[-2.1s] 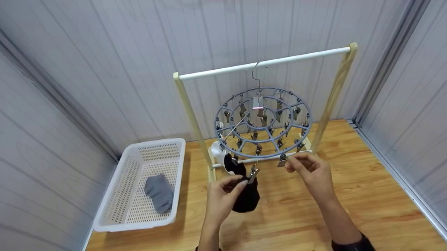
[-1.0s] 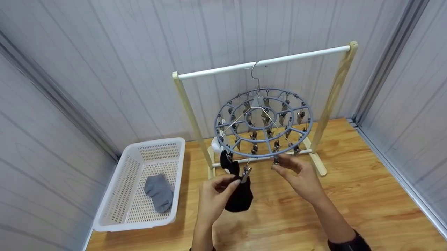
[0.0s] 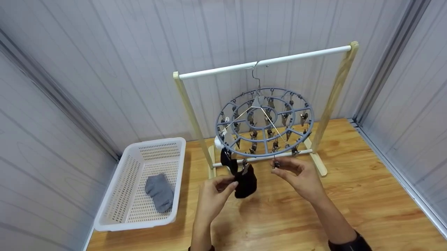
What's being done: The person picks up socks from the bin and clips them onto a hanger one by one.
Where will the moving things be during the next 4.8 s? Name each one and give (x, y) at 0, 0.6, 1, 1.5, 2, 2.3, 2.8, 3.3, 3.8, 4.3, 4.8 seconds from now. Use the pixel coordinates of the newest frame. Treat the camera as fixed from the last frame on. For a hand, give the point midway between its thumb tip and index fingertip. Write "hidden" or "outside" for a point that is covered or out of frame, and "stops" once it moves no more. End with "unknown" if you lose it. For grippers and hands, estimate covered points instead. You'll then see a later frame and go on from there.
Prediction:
black sock: (246, 183) (256, 181) stops
gray sock: (161, 193) (161, 193) (161, 193) (161, 193) (161, 193) (161, 193) (161, 193) (163, 186) (166, 185) (166, 184) (166, 180)
left hand: (235, 179) (224, 173) (209, 170) (189, 170) (168, 172) (153, 178) (145, 187) (147, 186) (149, 184) (150, 183) (154, 178)

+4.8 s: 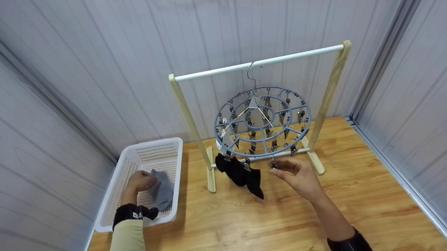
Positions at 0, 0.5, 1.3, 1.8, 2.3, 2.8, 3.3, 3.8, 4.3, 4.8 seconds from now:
gray sock: (162, 190) (162, 188) (158, 182) (161, 188) (167, 189) (179, 178) (187, 176) (215, 192) (237, 192) (248, 191)
left hand: (152, 180) (156, 174) (147, 163) (145, 174) (152, 178) (169, 177) (179, 175) (198, 176) (225, 178) (241, 179)

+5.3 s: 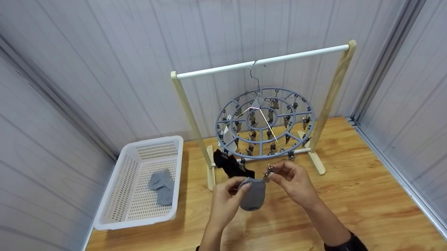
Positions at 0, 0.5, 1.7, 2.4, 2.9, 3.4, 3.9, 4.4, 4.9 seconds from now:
gray sock: (254, 195) (258, 198) (258, 197) (259, 198) (256, 198) (244, 196) (235, 195) (231, 194) (231, 194)
left hand: (249, 181) (255, 184) (255, 183) (255, 182) (252, 182) (241, 180) (231, 179) (226, 178) (226, 179)
right hand: (267, 172) (271, 171) (267, 176) (264, 176) (261, 173) (271, 169) (275, 165) (275, 165) (269, 163)

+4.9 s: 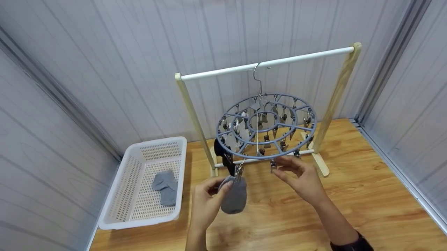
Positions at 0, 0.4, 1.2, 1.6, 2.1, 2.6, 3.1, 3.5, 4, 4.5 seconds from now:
gray sock: (234, 195) (235, 196) (239, 193) (242, 187) (243, 186) (252, 180) stops
left hand: (229, 180) (230, 180) (233, 180) (233, 181) (233, 181) (228, 181) (208, 175) (188, 171) (168, 166) unknown

